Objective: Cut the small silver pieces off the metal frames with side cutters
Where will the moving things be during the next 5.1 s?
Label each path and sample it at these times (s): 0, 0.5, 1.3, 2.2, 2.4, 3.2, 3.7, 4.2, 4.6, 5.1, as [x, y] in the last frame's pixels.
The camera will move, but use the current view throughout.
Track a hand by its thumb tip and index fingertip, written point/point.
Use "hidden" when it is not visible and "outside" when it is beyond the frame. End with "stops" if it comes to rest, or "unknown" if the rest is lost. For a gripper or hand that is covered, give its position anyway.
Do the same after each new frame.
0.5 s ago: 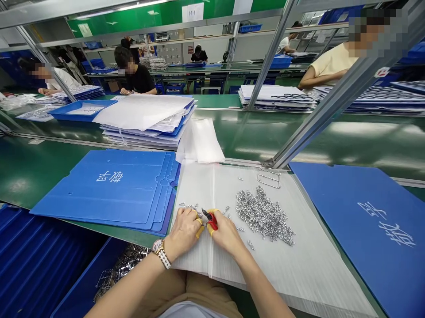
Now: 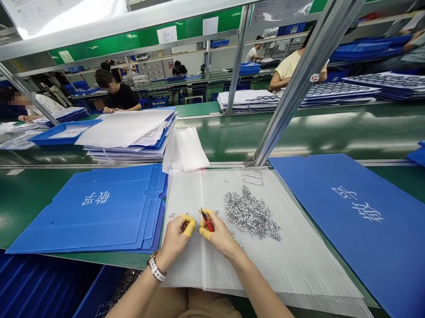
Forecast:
red-handled side cutters: [207, 222] [203, 222] [227, 225] [220, 238] [219, 239] [225, 238] [225, 230] [190, 225] [206, 220] [213, 217]
small silver piece: [195, 222] [195, 222] [218, 220] [205, 233] [205, 234] [208, 234] [201, 218] [180, 222] hidden hidden
left hand: [193, 222]/[195, 225] [193, 224]/[193, 221] [214, 222]/[217, 219] [201, 231]/[204, 233] [201, 234]/[205, 235] [205, 234]/[207, 236] [198, 220]/[202, 217] [179, 226]/[183, 227] [186, 223]/[190, 228] [183, 216]/[189, 210]
right hand: [201, 229]/[199, 213] [197, 225]/[197, 210] [220, 225]/[223, 207] [226, 244]/[217, 235] [225, 244]/[216, 235] [230, 243]/[223, 237] [222, 233]/[218, 225] [194, 226]/[189, 221] [204, 225]/[198, 217] [203, 221]/[203, 214]

